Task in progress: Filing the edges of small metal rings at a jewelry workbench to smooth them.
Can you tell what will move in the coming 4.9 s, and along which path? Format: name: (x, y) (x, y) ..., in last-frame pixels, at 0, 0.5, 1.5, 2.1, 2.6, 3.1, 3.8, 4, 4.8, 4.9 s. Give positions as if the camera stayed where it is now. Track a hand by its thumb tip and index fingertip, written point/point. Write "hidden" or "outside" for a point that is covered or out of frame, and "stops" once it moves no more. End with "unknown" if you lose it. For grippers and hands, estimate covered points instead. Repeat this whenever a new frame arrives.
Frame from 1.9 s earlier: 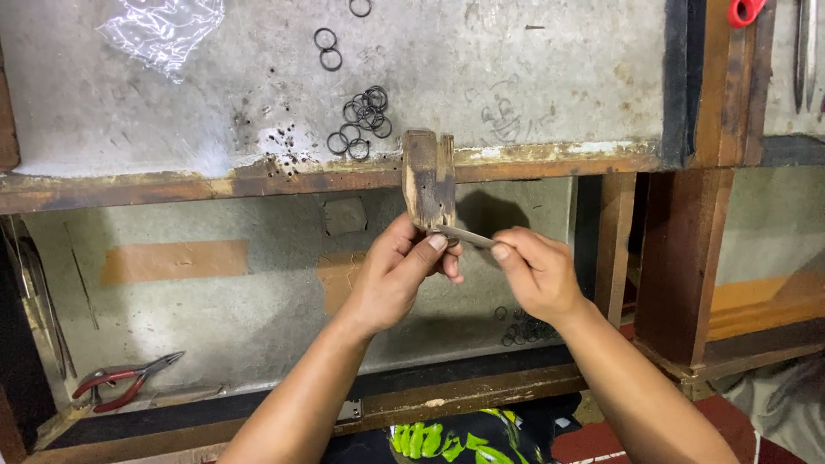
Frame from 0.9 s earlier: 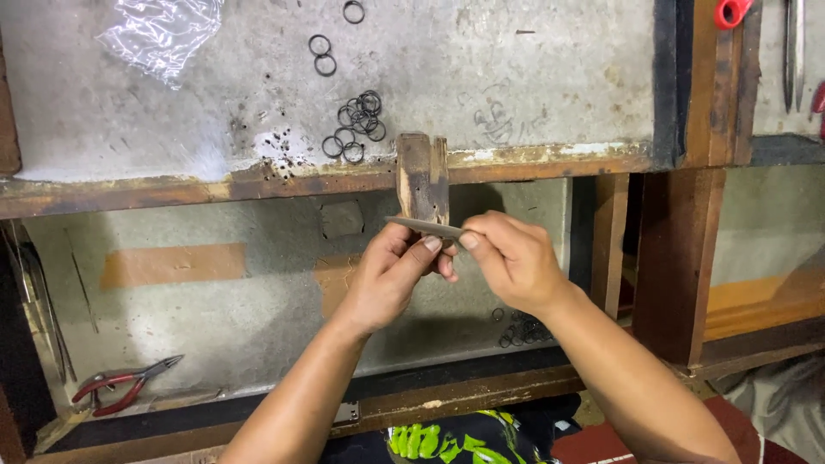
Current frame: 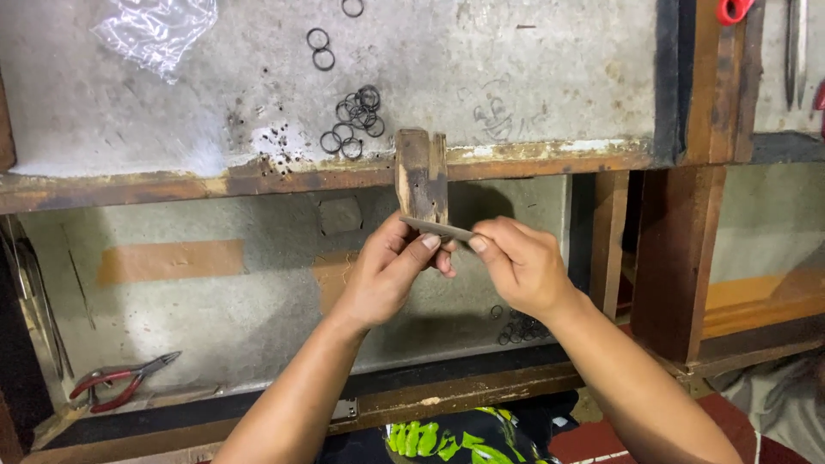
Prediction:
flat metal hand file: (446, 231) (425, 224) (429, 228) (465, 229) (426, 226) (466, 233) (462, 231) (429, 227) (446, 230) (465, 237)
right hand: (477, 235)/(468, 241) (457, 224)/(444, 234) (455, 227)/(446, 235) (493, 236)/(482, 242) (453, 227)/(446, 236) (493, 236)/(484, 243) (487, 236)/(480, 243) (459, 226)/(450, 234) (476, 230)/(468, 239) (490, 240)/(484, 249)

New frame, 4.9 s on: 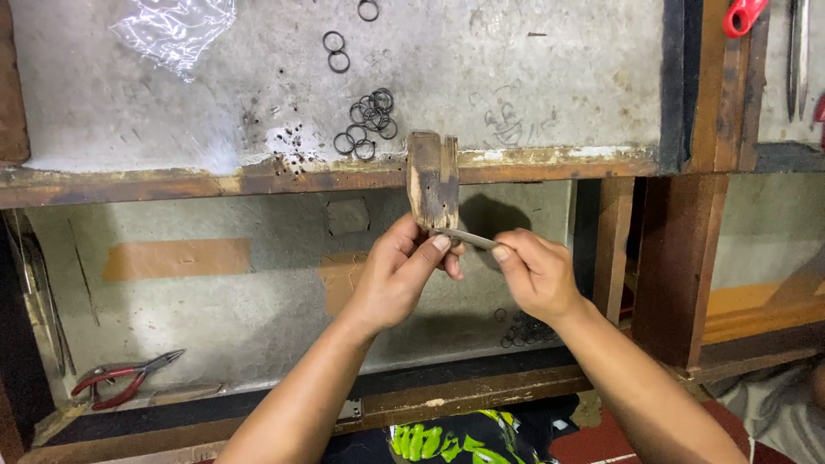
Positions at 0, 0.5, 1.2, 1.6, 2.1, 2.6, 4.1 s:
flat metal hand file: (473, 240) (459, 234) (486, 238) (451, 231) (447, 231) (444, 230) (543, 368)
small dark metal ring: (452, 241) (455, 241) (453, 239) (453, 242) (453, 242) (452, 242) (495, 391)
left hand: (443, 238)/(452, 240) (446, 238)/(454, 239) (444, 237)/(453, 240) (446, 237)/(454, 241) (446, 239)/(452, 242) (446, 238)/(451, 239) (484, 402)/(488, 381)
right hand: (499, 244)/(492, 253) (485, 236)/(478, 243) (511, 245)/(503, 252) (479, 236)/(472, 244) (480, 233)/(470, 243) (474, 231)/(464, 240) (509, 394)/(505, 377)

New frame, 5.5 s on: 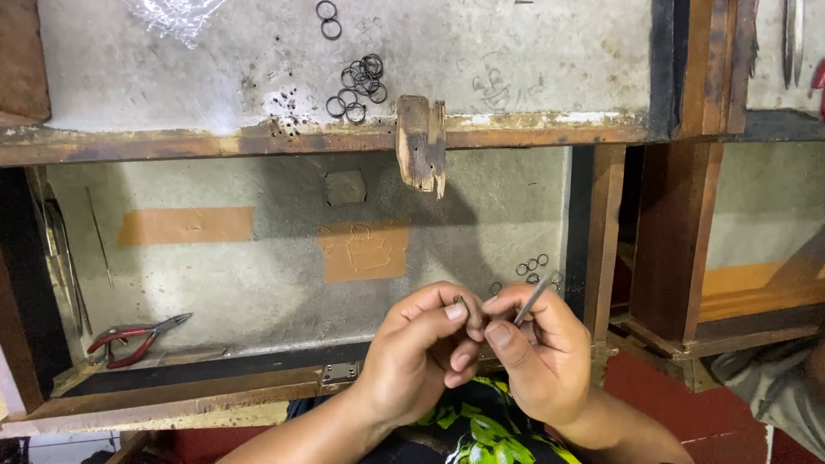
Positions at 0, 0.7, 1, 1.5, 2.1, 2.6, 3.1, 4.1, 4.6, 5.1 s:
flat metal hand file: (530, 302) (483, 233) (481, 234) (478, 234) (475, 229) (493, 229) (469, 220) (445, 183) (454, 191) (449, 188)
small dark metal ring: (460, 307) (439, 198) (441, 205) (441, 196) stops
left hand: (463, 310)/(472, 325) (441, 212)/(440, 218) (446, 220)/(437, 230) (443, 204)/(447, 212) stops
right hand: (497, 329)/(491, 311) (501, 282)/(496, 243) (497, 279)/(496, 248) (500, 269)/(495, 244) (505, 267)/(494, 250) (516, 264)/(508, 244) (503, 265)/(494, 247) (483, 229)/(471, 206) (489, 241)/(480, 220) (487, 241)/(478, 218)

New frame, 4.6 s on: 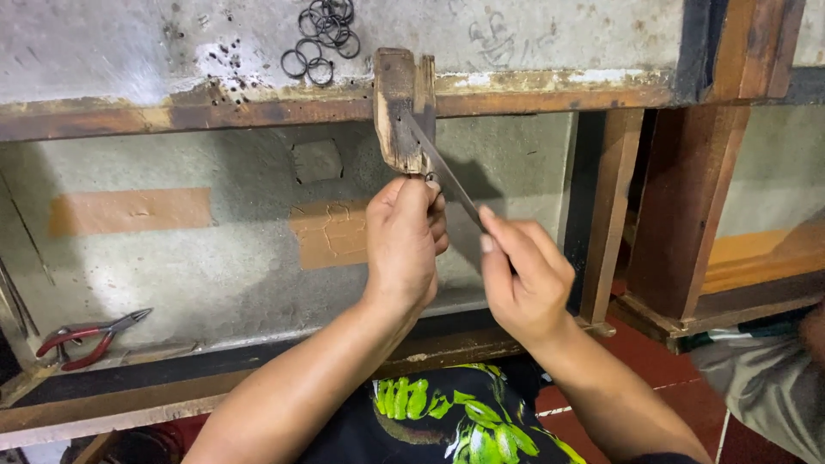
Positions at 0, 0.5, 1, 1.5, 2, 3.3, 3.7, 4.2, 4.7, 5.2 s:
flat metal hand file: (449, 177) (443, 174) (446, 169) (437, 162) (434, 160) (444, 191) (438, 162) (437, 148) (422, 158) (506, 176)
small dark metal ring: (429, 179) (430, 179) (430, 179) (430, 179) (429, 180) (428, 181) (430, 180) (429, 179) (428, 180) (472, 255)
left hand: (435, 187)/(440, 209) (434, 186)/(439, 205) (434, 188)/(439, 207) (433, 189)/(439, 208) (434, 190)/(437, 209) (434, 189)/(437, 207) (435, 189)/(435, 209) (433, 189)/(436, 207) (434, 189)/(435, 207) (459, 253)/(476, 268)
right hand: (488, 235)/(479, 212) (487, 236)/(477, 210) (486, 228)/(475, 203) (478, 223)/(467, 198) (475, 217)/(464, 191) (479, 243)/(471, 220) (476, 223)/(465, 194) (476, 210)/(466, 182) (464, 217)/(456, 190) (490, 260)/(482, 247)

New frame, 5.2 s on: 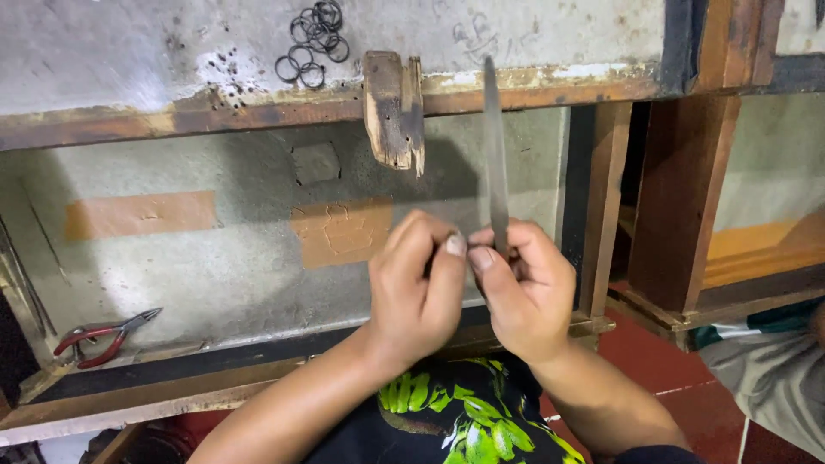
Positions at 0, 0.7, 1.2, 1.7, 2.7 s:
flat metal hand file: (495, 165) (556, 245) (553, 264) (544, 269) (455, 182)
small dark metal ring: (462, 240) (482, 325) (481, 339) (494, 356) (433, 242)
left hand: (449, 238)/(466, 253) (453, 338)/(459, 317) (455, 350)/(462, 326) (473, 373)/(483, 353) (433, 260)/(425, 250)
right hand: (482, 247)/(474, 235) (510, 324)/(501, 310) (507, 335)/(499, 323) (511, 343)/(494, 329) (469, 262)/(450, 248)

